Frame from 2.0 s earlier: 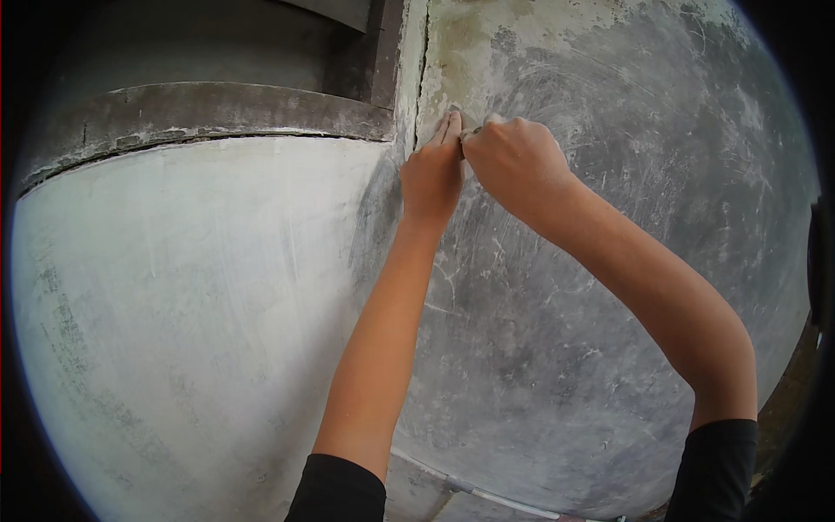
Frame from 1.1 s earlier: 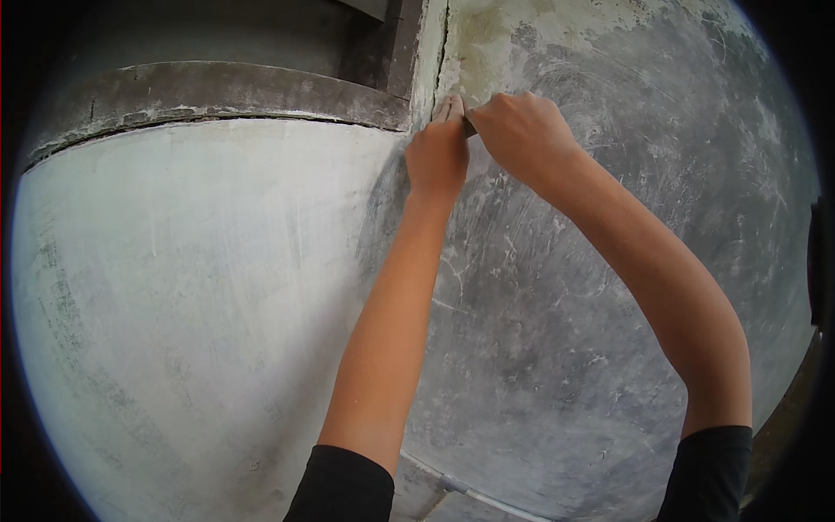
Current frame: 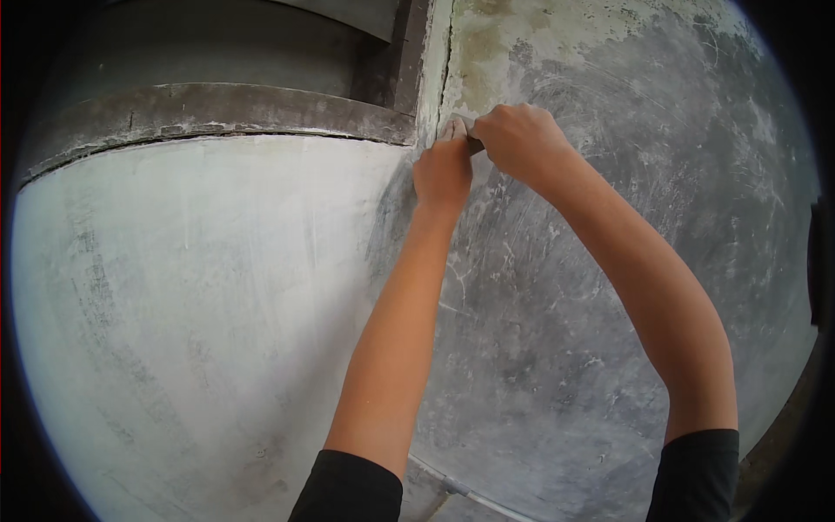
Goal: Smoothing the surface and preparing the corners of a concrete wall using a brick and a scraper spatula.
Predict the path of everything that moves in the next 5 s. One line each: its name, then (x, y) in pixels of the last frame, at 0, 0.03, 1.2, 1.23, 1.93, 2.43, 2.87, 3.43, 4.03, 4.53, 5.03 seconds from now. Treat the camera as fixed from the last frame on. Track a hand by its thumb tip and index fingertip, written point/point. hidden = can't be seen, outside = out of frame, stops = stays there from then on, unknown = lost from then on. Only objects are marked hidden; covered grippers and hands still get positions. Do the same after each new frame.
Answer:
metal scraper spatula with green handle: (475, 141) (471, 140) (464, 144) (466, 148) (469, 146) (462, 155) (476, 150) (470, 164) (465, 147) (473, 159) (460, 158)
left hand: (454, 152)/(455, 127) (453, 152)/(455, 127) (459, 149)/(455, 156) (461, 152)/(456, 159) (456, 159)/(458, 162) (454, 160)/(455, 164) (458, 162)/(458, 152) (455, 168)/(456, 157) (449, 157)/(452, 153) (455, 168)/(455, 147) (448, 166)/(447, 139)
right hand: (498, 146)/(496, 146) (497, 145)/(496, 146) (491, 141)/(491, 144) (492, 142)/(491, 145) (494, 147)/(494, 151) (490, 149)/(490, 154) (496, 148)/(496, 150) (497, 163)/(492, 162) (490, 151)/(488, 153) (500, 161)/(497, 165) (490, 172)/(483, 165)

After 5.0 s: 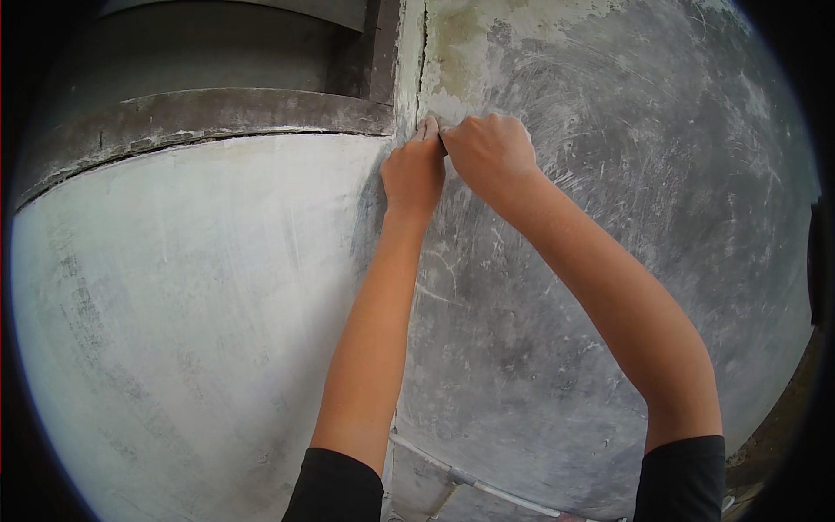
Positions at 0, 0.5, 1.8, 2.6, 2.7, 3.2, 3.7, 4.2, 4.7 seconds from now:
metal scraper spatula with green handle: (444, 142) (467, 137) (496, 152) (496, 135) (491, 146) (477, 142) (448, 167) (432, 351) (419, 461)
left hand: (432, 151)/(429, 123) (441, 154)/(440, 123) (473, 156)/(472, 126) (467, 145)/(468, 117) (463, 155)/(464, 126) (456, 153)/(453, 126) (436, 183)/(437, 153) outside (400, 482)/(400, 468)
right hand: (476, 155)/(468, 149) (493, 171)/(469, 139) (515, 183)/(507, 166) (507, 177)/(508, 168) (504, 184)/(506, 175) (492, 176)/(489, 169) (474, 183)/(471, 178) outside (432, 473)/(435, 460)

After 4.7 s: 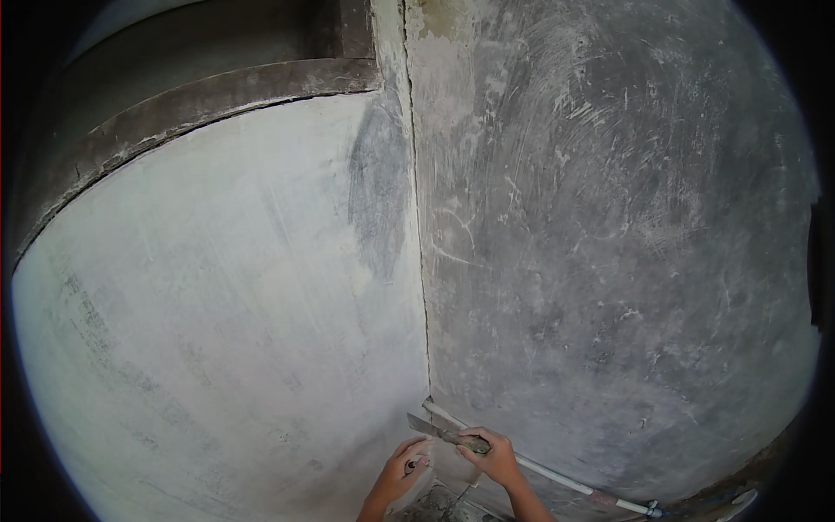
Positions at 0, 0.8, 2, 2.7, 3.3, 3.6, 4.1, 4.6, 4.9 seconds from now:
metal scraper spatula with green handle: (449, 436) (499, 475) (440, 494) (426, 217) (402, 168) (402, 183) (414, 182) (406, 169) (404, 152)
small flat reddish-brown brick piece: (411, 466) (480, 489) hidden (297, 516) (300, 506) (320, 497) (335, 506) (341, 508) (346, 511)
left hand: (428, 459)/(430, 443) (455, 469)/(486, 460) (354, 517)/(378, 498) (282, 514)/(292, 486) (284, 500)/(297, 482) (307, 493)/(316, 475) (322, 496)/(335, 485) (328, 502)/(339, 493) (334, 503)/(346, 495)
right hand: (462, 449)/(466, 435) (488, 479)/(494, 473) (427, 505)/(425, 488) (424, 266)/(439, 215) (401, 202)/(413, 158) (404, 220)/(414, 176) (412, 227)/(420, 185) (408, 211)/(416, 169) (406, 199)/(414, 155)

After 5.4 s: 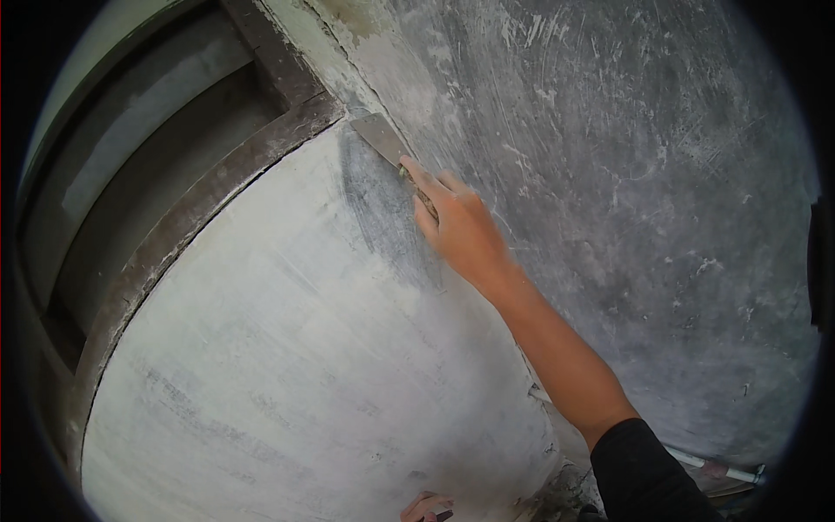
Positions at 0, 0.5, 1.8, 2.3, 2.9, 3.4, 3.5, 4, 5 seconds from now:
metal scraper spatula with green handle: (401, 163) (390, 139) (396, 155) (404, 169) (397, 167) (395, 146) (399, 156) (392, 137) (396, 163)
small flat reddish-brown brick piece: (442, 515) (394, 505) (193, 281) stops
left hand: (430, 508)/(447, 500) (407, 495)/(414, 479) (164, 234)/(168, 206) stops
right hand: (416, 197)/(407, 155) (409, 185)/(401, 140) (415, 202)/(405, 154) (419, 200)/(409, 156) (418, 198)/(406, 157) (417, 186)/(405, 147) (417, 184)/(406, 146) (414, 176)/(403, 139) (413, 187)/(399, 147)

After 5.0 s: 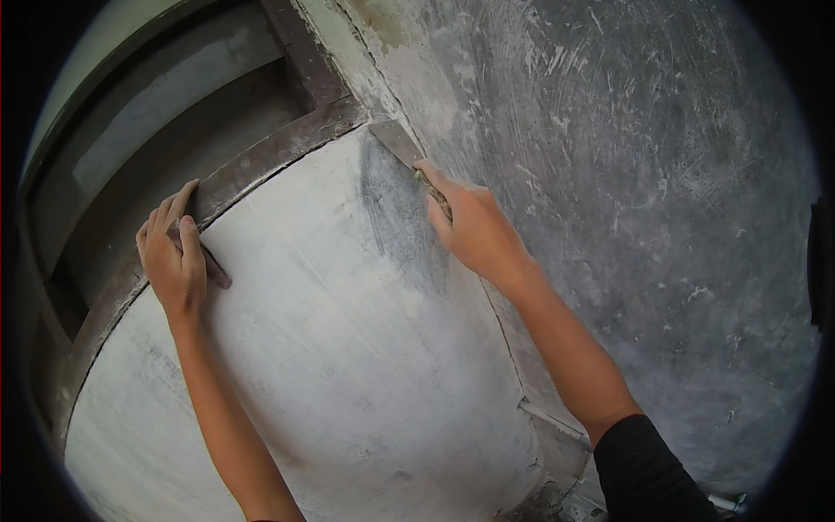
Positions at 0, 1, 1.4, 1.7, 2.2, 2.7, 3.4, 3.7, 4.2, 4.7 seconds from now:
metal scraper spatula with green handle: (417, 170) (420, 157) (432, 180) (431, 184) (426, 190) (430, 203) (432, 182) (427, 183) (425, 184) (431, 193)
right hand: (432, 194)/(423, 154) (438, 194)/(429, 154) (447, 207)/(437, 168) (442, 211)/(436, 172) (439, 220)/(434, 177) (443, 233)/(436, 190) (447, 217)/(438, 176) (441, 220)/(434, 181) (439, 222)/(434, 184) (444, 226)/(436, 187)

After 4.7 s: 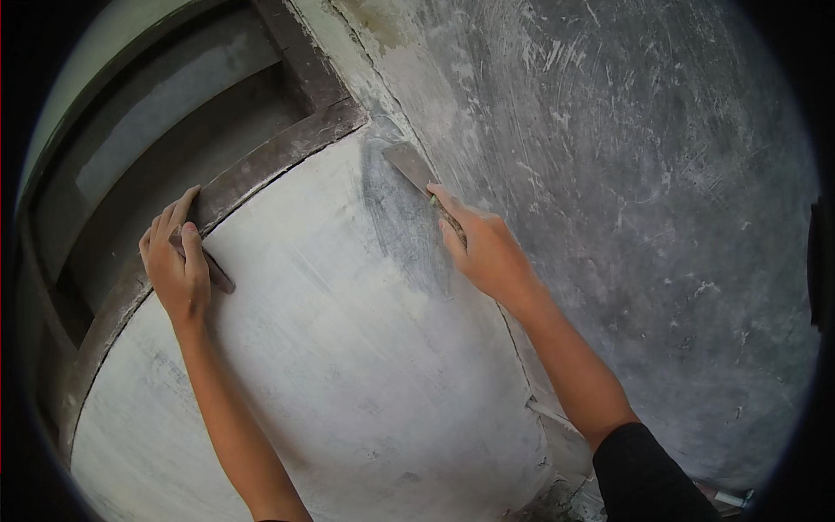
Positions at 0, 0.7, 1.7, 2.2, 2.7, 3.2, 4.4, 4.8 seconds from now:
metal scraper spatula with green handle: (431, 194) (401, 135) (391, 109) (392, 89) (383, 103) (363, 64) (393, 144) (560, 384)
small flat reddish-brown brick piece: (214, 269) (218, 265) (222, 261) (225, 261) (220, 268) (222, 265) (223, 262) (225, 255)
right hand: (445, 227)/(436, 188) (422, 171)/(409, 130) (409, 133)/(397, 101) (409, 116)/(397, 89) (398, 113)/(389, 89) (376, 80)/(368, 57) (424, 164)/(409, 132) (570, 400)/(571, 369)

